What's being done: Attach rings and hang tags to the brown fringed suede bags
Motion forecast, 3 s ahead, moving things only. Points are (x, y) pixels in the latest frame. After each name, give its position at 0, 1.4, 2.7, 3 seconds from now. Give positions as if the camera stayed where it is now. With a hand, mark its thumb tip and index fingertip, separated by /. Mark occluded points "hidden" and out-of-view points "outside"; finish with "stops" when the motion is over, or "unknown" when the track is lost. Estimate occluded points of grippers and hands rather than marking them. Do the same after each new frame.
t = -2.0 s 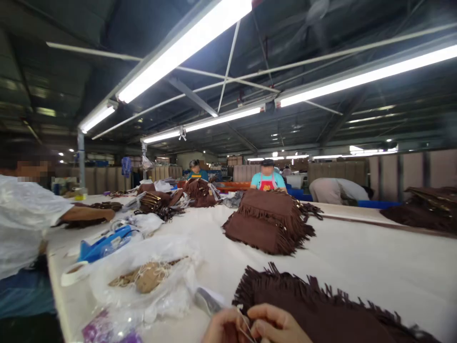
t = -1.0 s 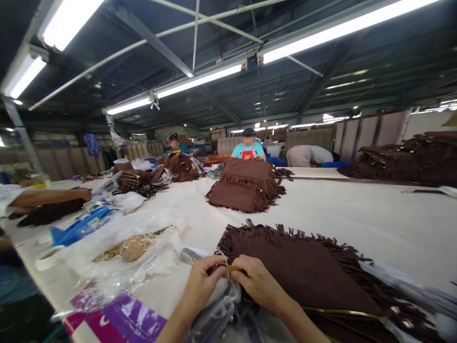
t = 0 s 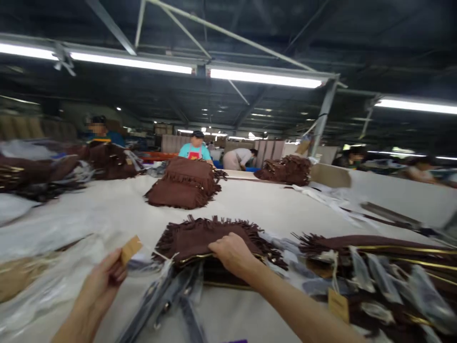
kraft paper hang tag: (131, 250) hidden (128, 305) (128, 305)
clear plastic bag of hang tags: (29, 278) outside outside outside
left hand: (119, 249)/(107, 267) (34, 323)/(52, 301) (30, 326)/(48, 308) (29, 327)/(47, 311)

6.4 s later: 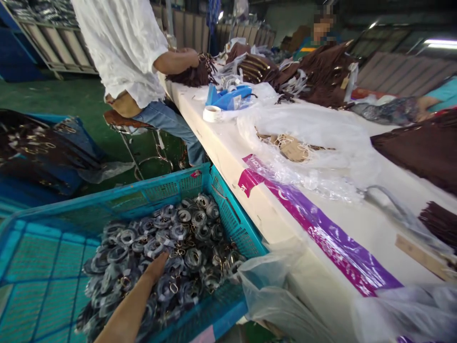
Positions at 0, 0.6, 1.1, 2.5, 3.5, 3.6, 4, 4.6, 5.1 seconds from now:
brown fringed suede bag: (443, 225) (443, 225) outside outside outside outside outside outside outside

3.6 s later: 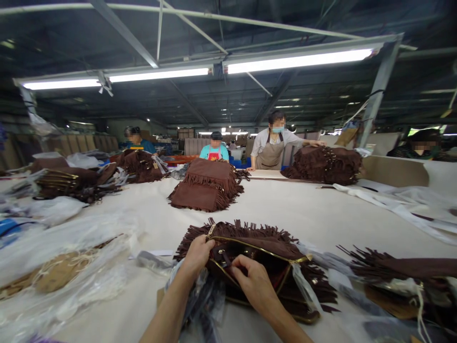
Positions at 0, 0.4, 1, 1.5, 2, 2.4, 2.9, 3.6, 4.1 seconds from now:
brown fringed suede bag: (250, 255) (253, 256) (253, 255) (255, 255) (255, 257) (253, 255) (255, 255) (258, 259) (260, 259)
coiled plastic-wrapped strap with gold clasp: (191, 276) (191, 274) (185, 275) (188, 275) (186, 276) (187, 273) (191, 270) (200, 261) (205, 268)
left hand: (214, 243)/(218, 247) (214, 243)/(217, 248) (211, 248)/(213, 225) (209, 266)/(219, 259) (210, 260)/(217, 266) (212, 251)/(212, 257) (209, 252)/(211, 247) (208, 249)/(216, 244) (217, 256)/(227, 257)
right hand: (233, 266)/(233, 276) (224, 265)/(228, 267) (224, 262)/(223, 266) (223, 261)/(225, 264) (223, 261)/(223, 263) (225, 262)/(218, 259) (223, 257)/(221, 268) (221, 252)/(223, 264) (221, 250)/(224, 263)

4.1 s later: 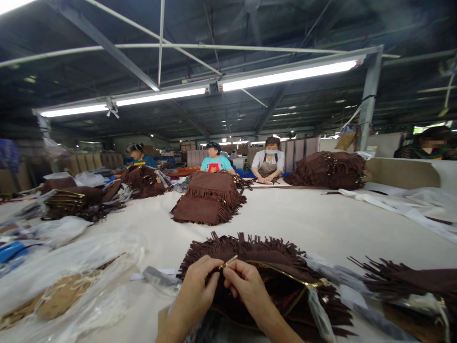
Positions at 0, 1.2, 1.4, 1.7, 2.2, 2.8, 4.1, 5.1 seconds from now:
brown fringed suede bag: (264, 276) (250, 262) (250, 262) (250, 262) (250, 262) (250, 262) (257, 283) (259, 298)
coiled plastic-wrapped strap with gold clasp: (207, 288) (218, 279) (211, 283) (201, 288) (183, 297) (180, 305) (192, 308) outside
left hand: (219, 274)/(229, 274) (224, 265)/(222, 274) unknown
right hand: (223, 267)/(226, 281) (235, 256)/(230, 263) unknown

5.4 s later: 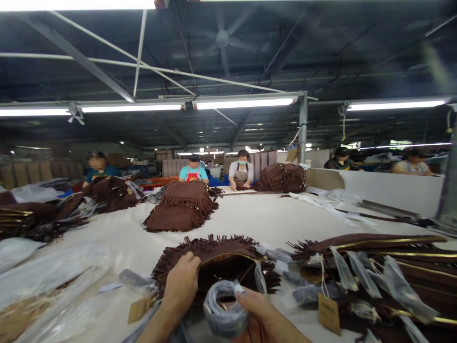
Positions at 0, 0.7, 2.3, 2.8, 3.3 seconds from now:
brown fringed suede bag: (213, 265) (210, 271) (218, 278) (270, 258) (317, 240)
left hand: (194, 266)/(199, 272) (196, 303)/(215, 292) unknown

